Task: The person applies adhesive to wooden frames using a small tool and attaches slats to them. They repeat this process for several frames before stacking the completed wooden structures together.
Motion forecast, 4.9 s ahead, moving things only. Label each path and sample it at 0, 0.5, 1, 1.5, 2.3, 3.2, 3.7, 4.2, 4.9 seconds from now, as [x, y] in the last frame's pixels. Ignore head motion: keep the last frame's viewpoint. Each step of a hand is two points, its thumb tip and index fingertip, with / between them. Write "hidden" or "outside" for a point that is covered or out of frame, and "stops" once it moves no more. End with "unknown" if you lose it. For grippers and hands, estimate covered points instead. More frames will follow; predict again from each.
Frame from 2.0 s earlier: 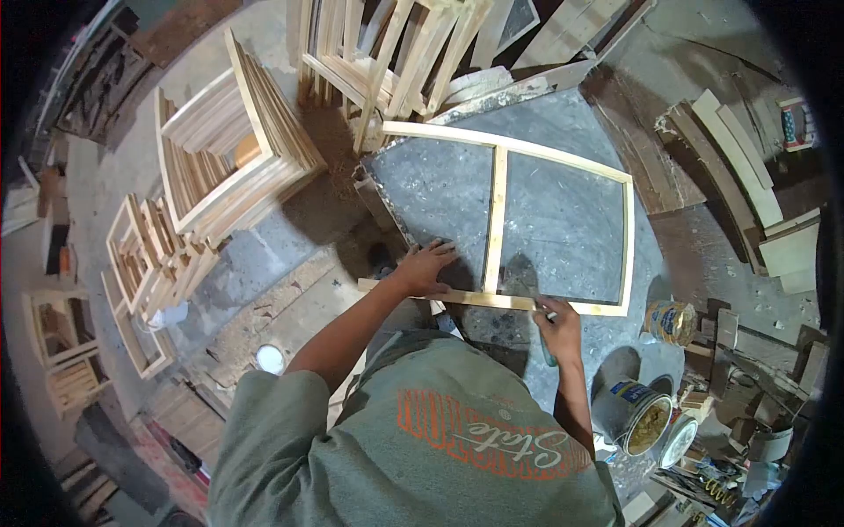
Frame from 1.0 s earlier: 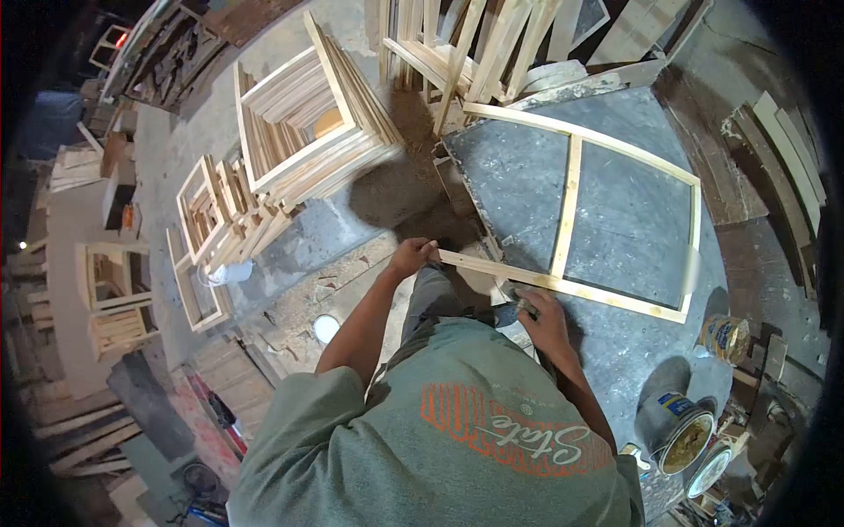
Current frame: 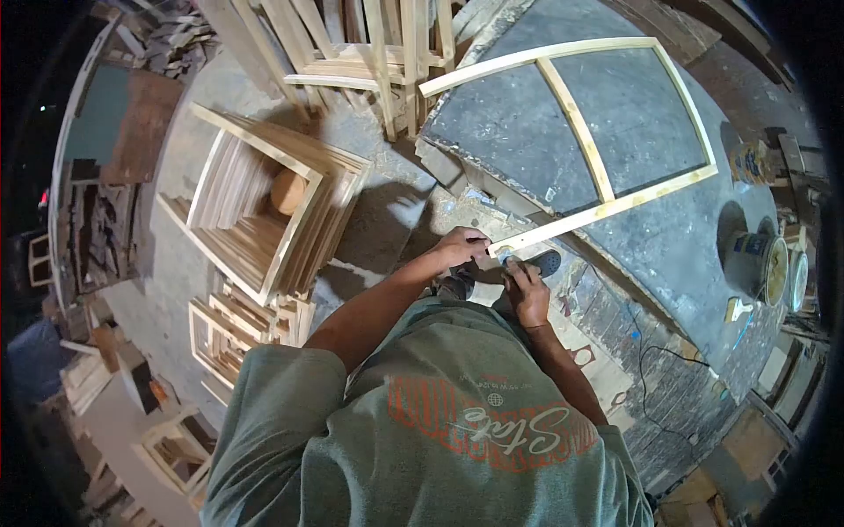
green-handled putty knife: [512, 273] [510, 284] [508, 280] [504, 286] [529, 269] [502, 287] [500, 298] [507, 284] [573, 307]
left hand: [488, 245]/[488, 246] [488, 245]/[491, 246] [489, 244]/[490, 246] [488, 243]/[491, 246] [489, 243]/[490, 245] [486, 246]/[490, 249] [488, 244]/[490, 247] [488, 244]/[489, 246] [492, 226]/[493, 225]
right hand: [507, 279]/[509, 261] [504, 269]/[514, 255] [503, 285]/[511, 268] [494, 282]/[505, 268] [522, 272]/[529, 252] [496, 269]/[505, 263] [490, 289]/[498, 274] [498, 286]/[508, 270] [563, 297]/[571, 279]

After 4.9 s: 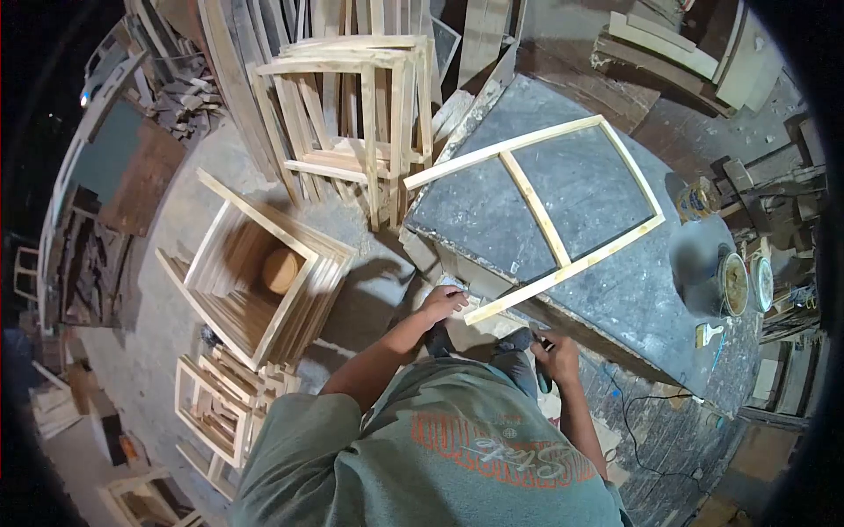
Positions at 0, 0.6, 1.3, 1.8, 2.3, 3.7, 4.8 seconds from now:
pale wooden frame with crossbar: [535, 207] [535, 207] [526, 204] [536, 176] [533, 141] [154, 293] [323, 144]
green-handled putty knife: [542, 356] [614, 350] [670, 339] [667, 299] [665, 282] hidden hidden
left hand: [466, 297]/[467, 298] [549, 261]/[543, 258] [627, 247]/[623, 230] [654, 195]/[650, 182] [654, 117]/[643, 94] unknown
right hand: [532, 348]/[538, 333] [614, 342]/[616, 330] [661, 351]/[668, 338] [664, 313]/[671, 297] [663, 292]/[673, 277] outside outside

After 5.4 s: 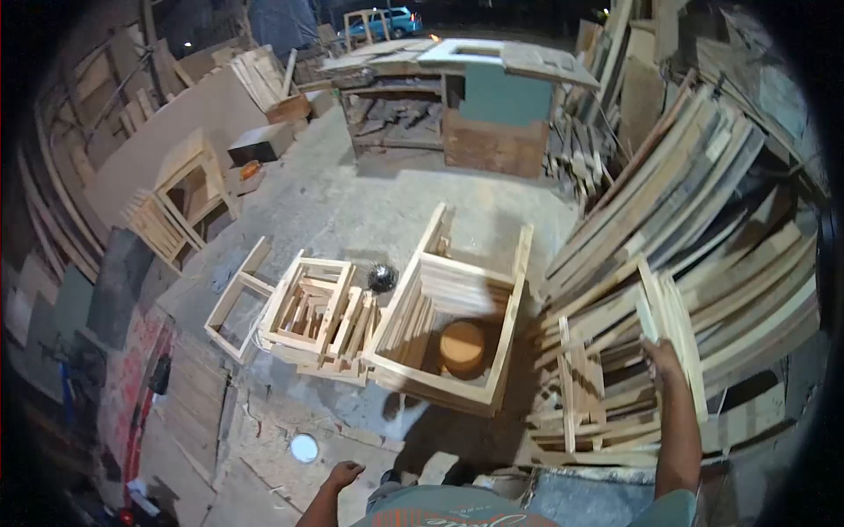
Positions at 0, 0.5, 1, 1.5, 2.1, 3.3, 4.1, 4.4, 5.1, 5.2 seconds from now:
pale wooden frame with crossbar: [256, 283] [256, 283] [256, 283] [256, 283] [256, 283] [252, 281] [208, 195] [252, 223] hidden hidden
left hand: [365, 468]/[360, 471] [354, 486]/[351, 488] [355, 469]/[350, 472] [353, 492]/[349, 495] [312, 463]/[309, 463] [250, 349]/[249, 347] [193, 301]/[191, 298] [217, 360]/[217, 346] outside outside
right hand: [642, 337]/[646, 352] [650, 352]/[659, 343] [567, 407]/[573, 397] [471, 458]/[473, 451] [392, 418]/[395, 415] [336, 433]/[344, 438] outside outside outside outside

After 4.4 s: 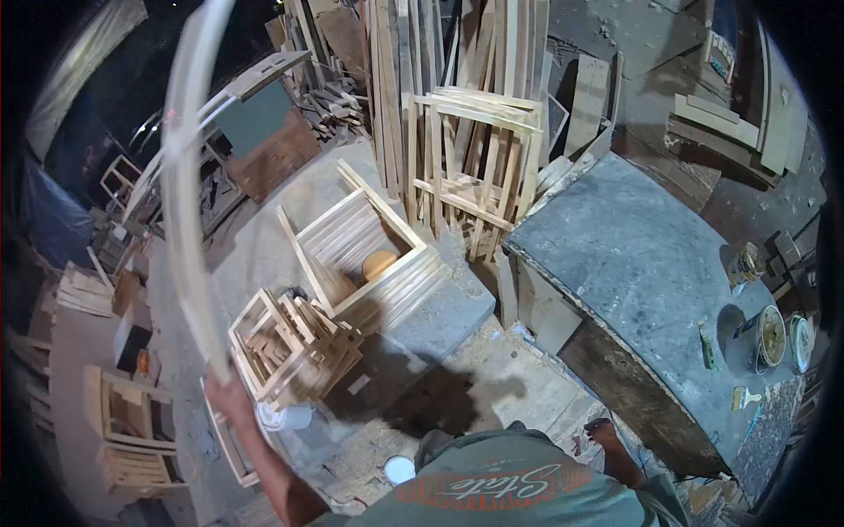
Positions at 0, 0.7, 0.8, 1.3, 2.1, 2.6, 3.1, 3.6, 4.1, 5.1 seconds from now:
pale wooden frame with crossbar: [185, 211] [700, 173] [699, 182] [679, 211] [664, 249] [655, 237] stops
green-handled putty knife: [705, 348] [705, 348] [705, 348] [705, 348] [703, 339] [701, 325] [569, 144] [560, 132] [559, 129] [550, 129]
left hand: [230, 363]/[222, 355] [558, 279]/[551, 265] [564, 274]/[558, 260] [570, 268]/[570, 257] [589, 299]/[579, 282] [583, 251]/[574, 235] [514, 131]/[512, 115] stops
right hand: [583, 427]/[584, 427] [597, 473]/[596, 474] [602, 466]/[600, 467] [667, 407]/[663, 409] [709, 344]/[717, 340] [694, 314]/[702, 306] [567, 135]/[560, 130] [556, 127]/[547, 121] [560, 121]/[552, 119] [550, 123]/[542, 119]

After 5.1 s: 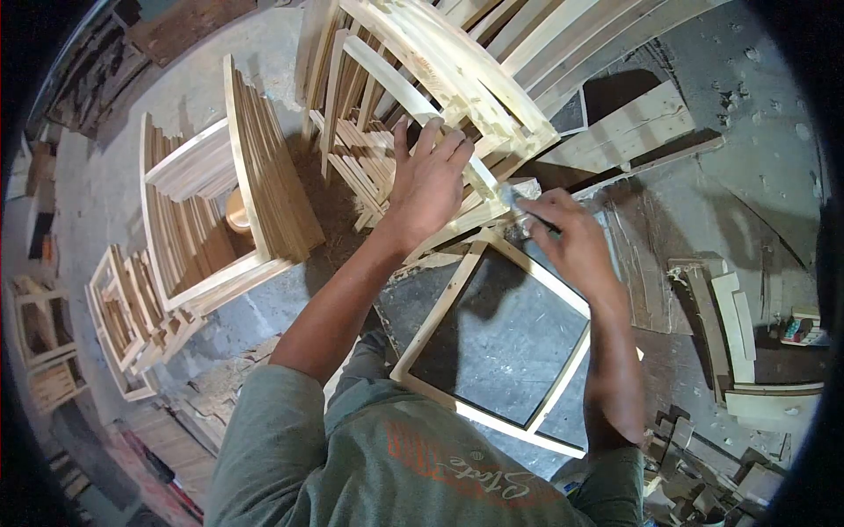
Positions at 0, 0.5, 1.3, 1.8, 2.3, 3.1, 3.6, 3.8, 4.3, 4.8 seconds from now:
pale wooden frame with crossbar: [359, 187] [353, 189] [339, 205] [335, 205] stops
green-handled putty knife: [530, 215] [527, 236] [331, 51] [324, 25] [319, 50] [321, 53] [321, 53] [324, 42] [323, 48] [314, 54]
left hand: [452, 177]/[466, 148] [436, 193]/[451, 161] [390, 224]/[399, 199] [394, 223]/[405, 198] [390, 219]/[395, 197] [387, 219]/[401, 198] [387, 218]/[398, 197] stops
right hand: [535, 230]/[526, 208] [533, 255]/[525, 230] [321, 63]/[306, 51] [318, 37]/[303, 27] [306, 54]/[304, 48] [307, 61]/[300, 51] [302, 64]/[300, 55] [310, 56]/[303, 47] [305, 60]/[300, 48] [302, 65]/[297, 51]

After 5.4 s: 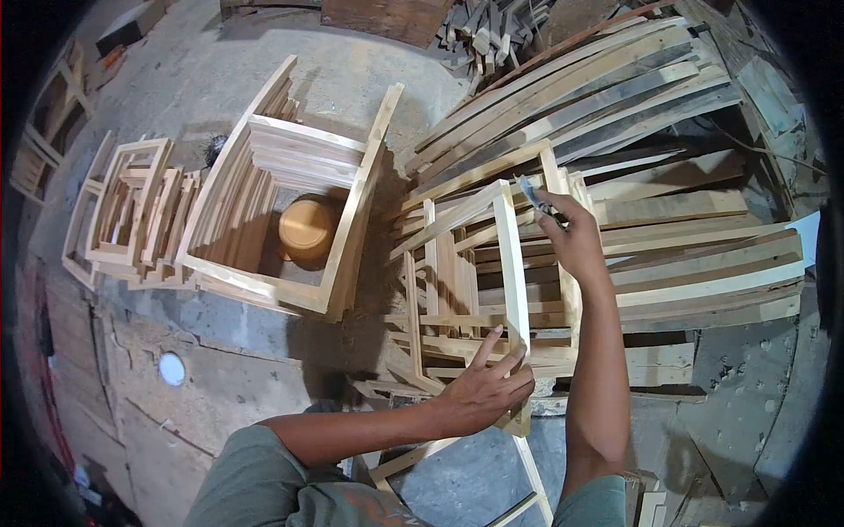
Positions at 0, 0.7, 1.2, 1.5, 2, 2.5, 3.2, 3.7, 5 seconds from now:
pale wooden frame with crossbar: [414, 314] [414, 314] [417, 315] [416, 316] [418, 318] [438, 329] [471, 361] [488, 409] [488, 409]
pale wooden frame with crossbar: [513, 510] [513, 510] [513, 510] [513, 510] [513, 510] [513, 510] [513, 510] outside [487, 519]
green-handled putty knife: [542, 204] [549, 218] [548, 229] [532, 227] [527, 221] [621, 403] outside outside outside
left hand: [512, 393]/[523, 382] [513, 393]/[523, 384] [512, 392]/[523, 383] [508, 393]/[524, 383] [515, 394]/[524, 383] [535, 390]/[554, 374] [542, 418]/[576, 396] outside/[425, 515] [403, 526]/[417, 518]
right hand: [540, 219]/[538, 198] [542, 215]/[539, 196] [537, 222]/[533, 205] [525, 226]/[523, 206] [521, 218]/[525, 203] [610, 405]/[615, 388] outside outside outside

